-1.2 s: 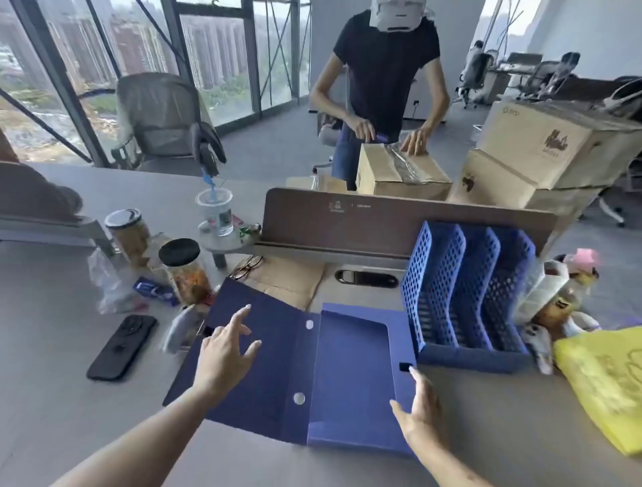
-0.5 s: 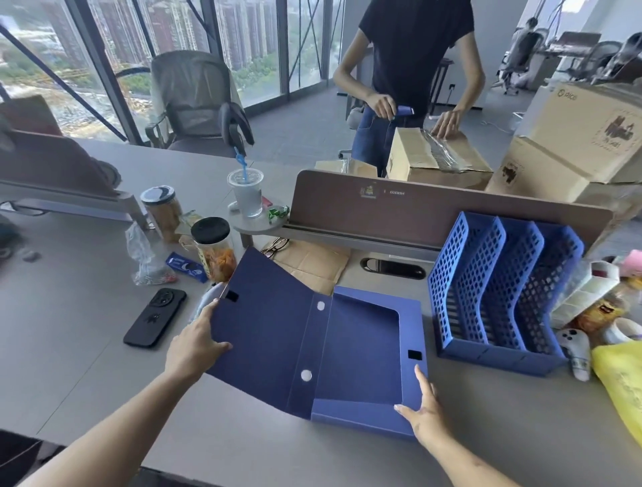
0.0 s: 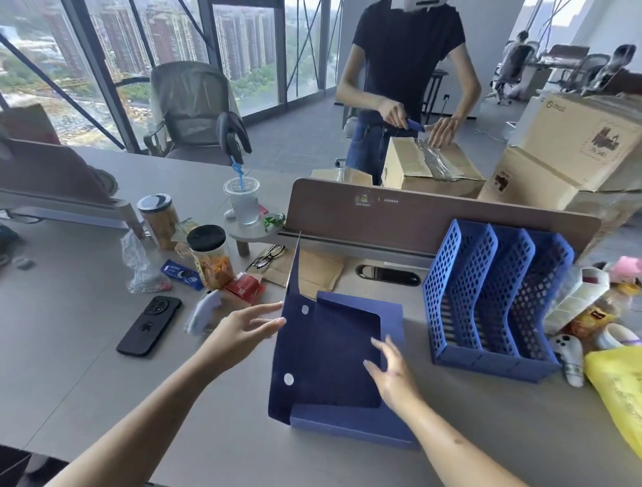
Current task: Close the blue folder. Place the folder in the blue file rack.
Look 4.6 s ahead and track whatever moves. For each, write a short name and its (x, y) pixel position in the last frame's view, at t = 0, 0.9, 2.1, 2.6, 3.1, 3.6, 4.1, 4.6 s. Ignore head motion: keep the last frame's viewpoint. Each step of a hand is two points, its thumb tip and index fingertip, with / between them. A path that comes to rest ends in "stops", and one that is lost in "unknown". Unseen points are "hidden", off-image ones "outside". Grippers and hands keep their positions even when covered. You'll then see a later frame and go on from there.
blue box folder: (336, 362) (355, 356) (363, 364) (363, 361) (384, 285) (454, 243) (549, 291) (536, 271)
left hand: (284, 323)/(283, 307) (352, 370)/(299, 331) (364, 381)/(315, 335) (364, 378)/(318, 330) (378, 317)/(339, 268) (440, 287)/(397, 216) (537, 254)/(487, 213) (555, 223)/(511, 192)
right hand: (365, 365)/(370, 343) (408, 384)/(408, 349) (402, 394)/(409, 358) (402, 384)/(417, 355) (428, 297)/(441, 293) (512, 250)/(517, 241) (555, 290)/(602, 284) (535, 258)/(584, 260)

